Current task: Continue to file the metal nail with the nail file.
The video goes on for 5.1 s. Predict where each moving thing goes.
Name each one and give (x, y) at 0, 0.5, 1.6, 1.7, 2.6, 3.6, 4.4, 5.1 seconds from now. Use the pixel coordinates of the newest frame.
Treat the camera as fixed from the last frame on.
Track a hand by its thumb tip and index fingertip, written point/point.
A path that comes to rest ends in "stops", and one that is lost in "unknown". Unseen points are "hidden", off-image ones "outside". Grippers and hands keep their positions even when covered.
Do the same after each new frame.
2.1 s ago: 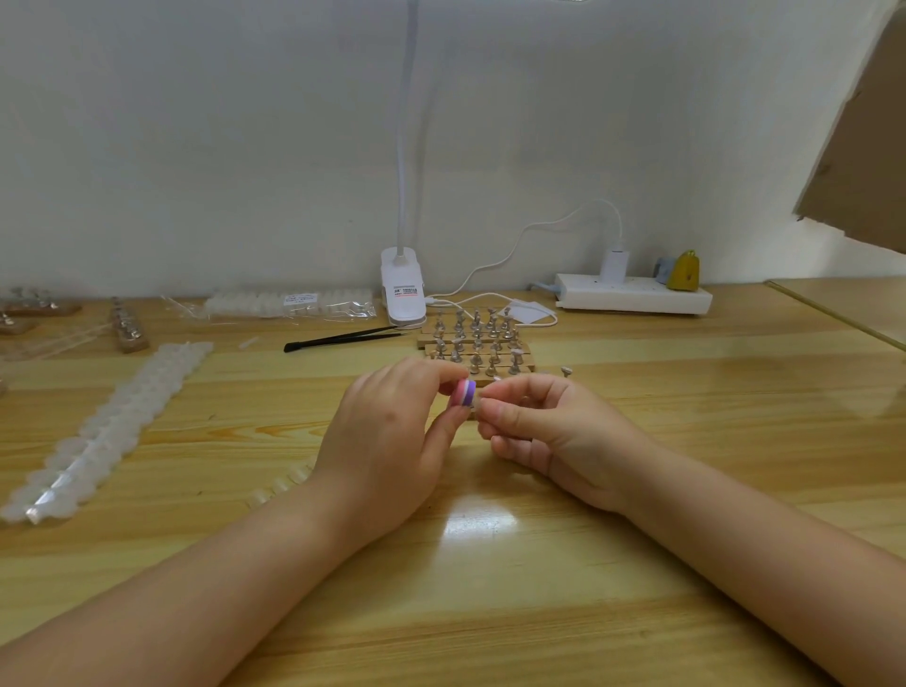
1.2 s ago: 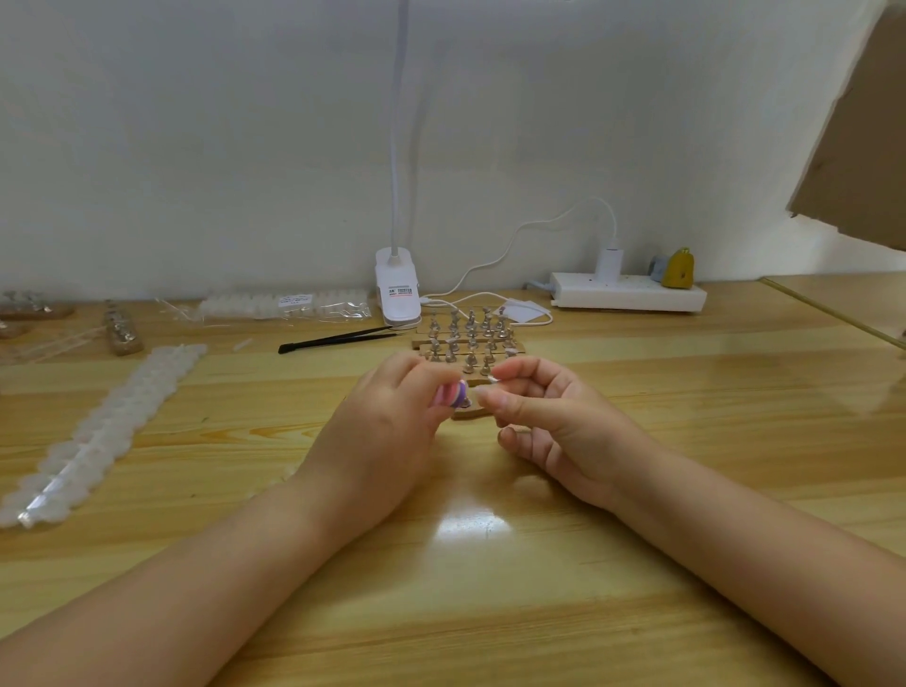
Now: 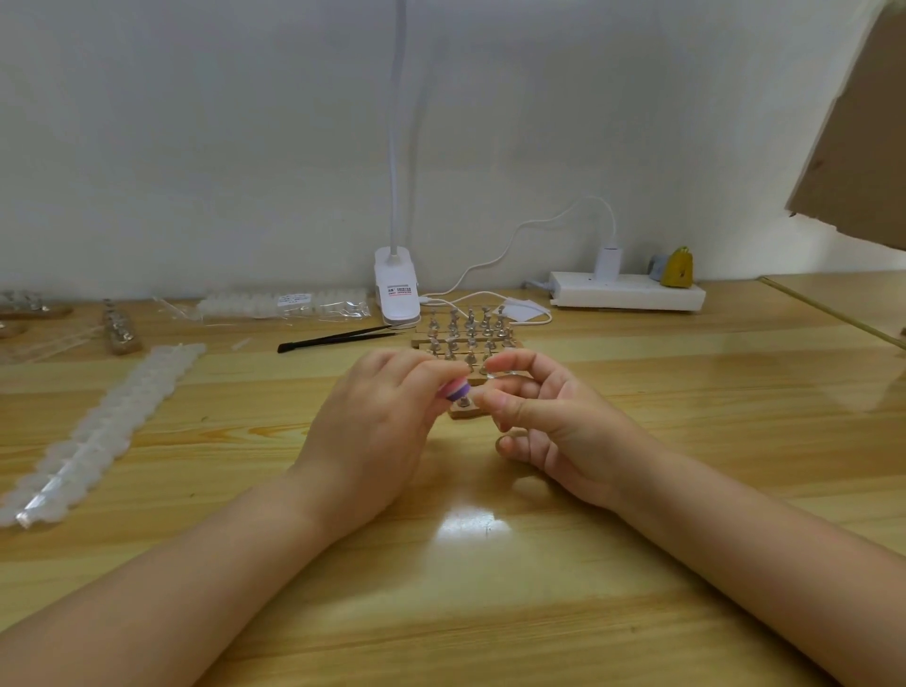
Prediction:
pink and purple nail buffer: (454, 390) (472, 388) (453, 393) (450, 366) (458, 390) (475, 394) (451, 380) (464, 378)
left hand: (452, 390)/(458, 367) (479, 391)/(464, 366) (448, 392)/(451, 377) (448, 375)/(454, 357) (462, 393)/(461, 379) (478, 394)/(468, 372) (454, 384)/(448, 366) (468, 381)/(461, 357)

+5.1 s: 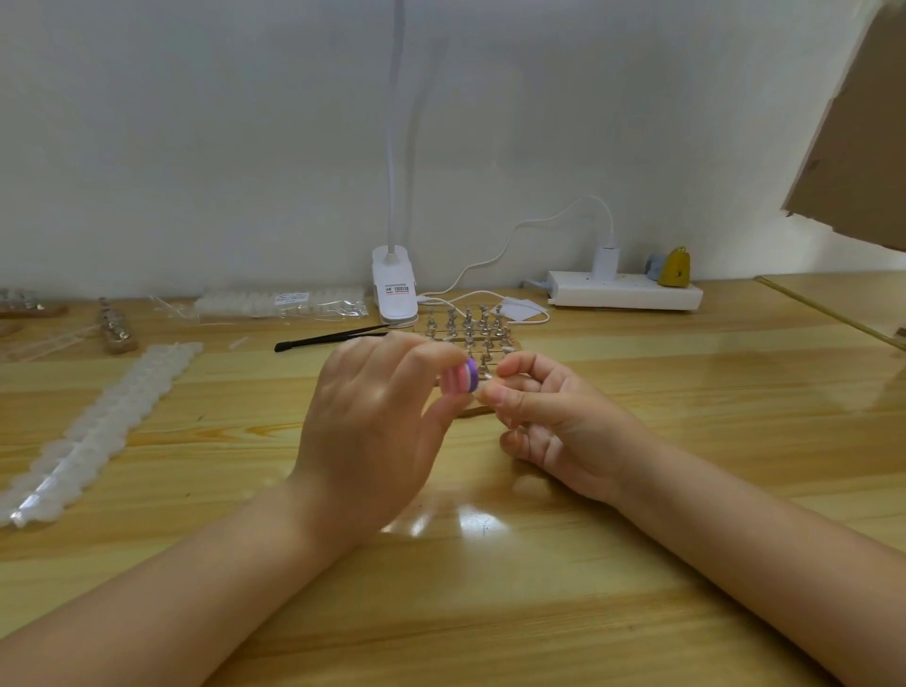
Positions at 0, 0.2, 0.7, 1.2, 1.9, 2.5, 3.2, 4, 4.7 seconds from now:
pink and purple nail buffer: (462, 377) (450, 390) (469, 381) (456, 391) (449, 384) (464, 392) (450, 393) (460, 392) (448, 392)
left hand: (465, 380)/(458, 356) (450, 388)/(446, 374) (471, 380)/(471, 356) (463, 390)/(449, 385) (455, 380)/(440, 372) (474, 392)/(458, 368) (459, 394)/(441, 374) (470, 391)/(449, 368) (454, 397)/(439, 380)

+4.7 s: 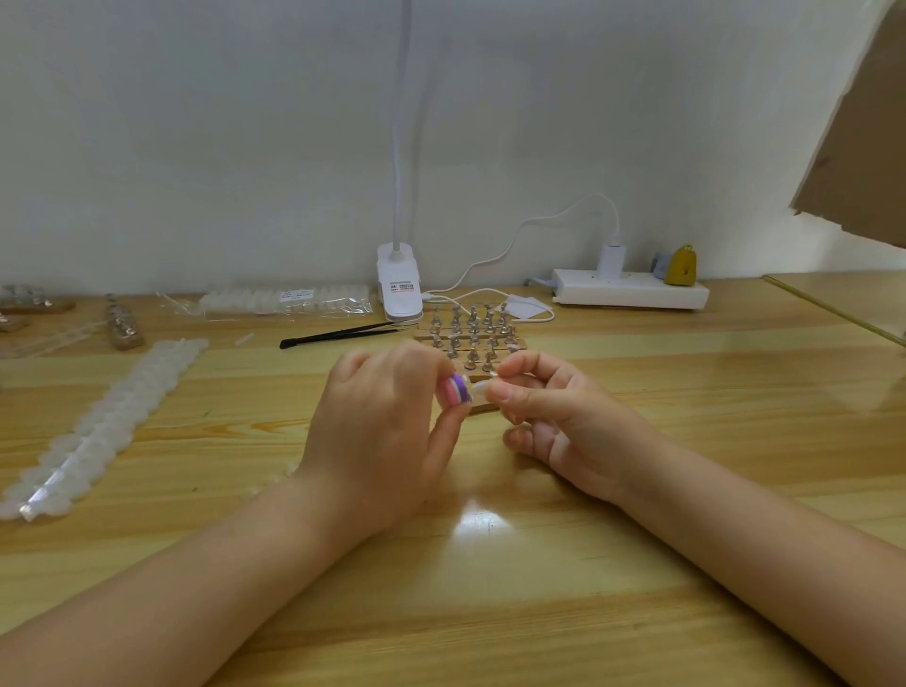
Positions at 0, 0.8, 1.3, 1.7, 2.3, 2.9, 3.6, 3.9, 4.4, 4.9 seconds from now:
pink and purple nail buffer: (454, 390) (458, 392) (460, 418) (449, 420) (454, 394) (458, 391) (472, 381) (469, 389) (456, 394) (478, 417)
transparent plastic nail tip: (478, 390) (482, 389) (488, 397) (492, 399) (481, 394) (489, 387) (493, 391) (493, 390) (488, 393) (494, 399)
left hand: (460, 394)/(446, 377) (473, 395)/(444, 384) (481, 421)/(489, 390) (469, 420)/(487, 395) (471, 401)/(463, 367) (457, 398)/(466, 368) (482, 389)/(474, 357) (483, 395)/(469, 362) (480, 406)/(448, 378) (499, 424)/(469, 394)
right hand: (490, 398)/(497, 372) (489, 400)/(489, 372) (490, 410)/(493, 377) (491, 410)/(486, 370) (492, 394)/(491, 375) (501, 381)/(498, 369) (496, 379)/(497, 370) (495, 378)/(499, 370) (493, 383)/(521, 376) (481, 388)/(510, 379)

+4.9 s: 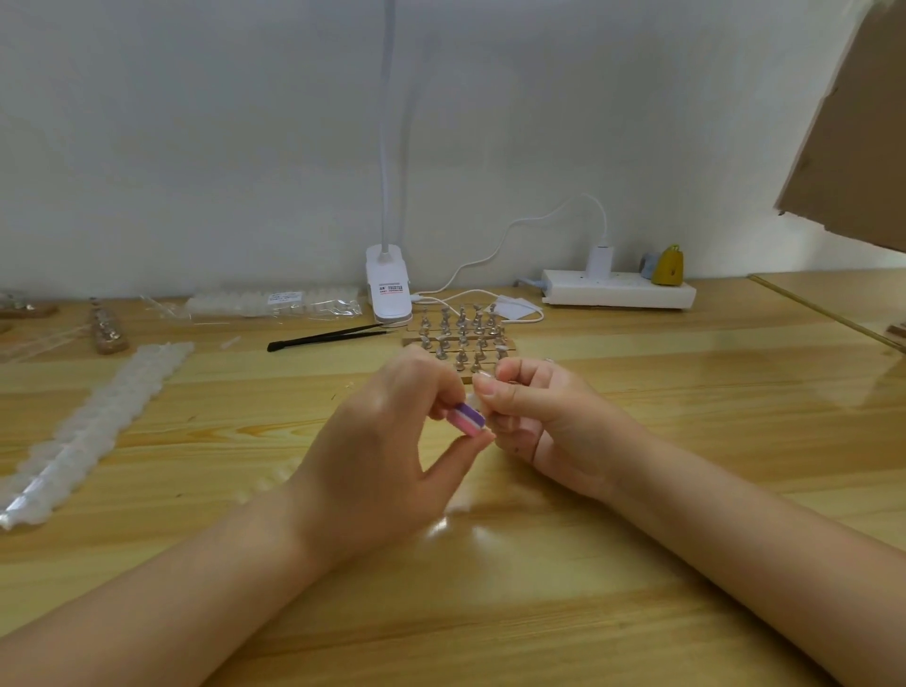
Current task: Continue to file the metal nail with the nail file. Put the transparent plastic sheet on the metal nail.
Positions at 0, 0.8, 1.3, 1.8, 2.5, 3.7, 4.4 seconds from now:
pink and purple nail buffer: (464, 419) (448, 391) (448, 423) (464, 455) stops
transparent plastic nail tip: (480, 401) (472, 394) (477, 411) (470, 411) (519, 346) hidden hidden
left hand: (484, 426)/(453, 396) (453, 408)/(454, 373) (466, 424)/(465, 388) (489, 433)/(481, 402) (549, 350)/(524, 340) (567, 373)/(533, 360) (548, 352)/(539, 360)
right hand: (466, 390)/(496, 380) (482, 379)/(506, 374) (484, 393)/(508, 371) (464, 385)/(490, 377) (530, 381)/(548, 386) (542, 384)/(540, 379) (546, 390)/(537, 377)

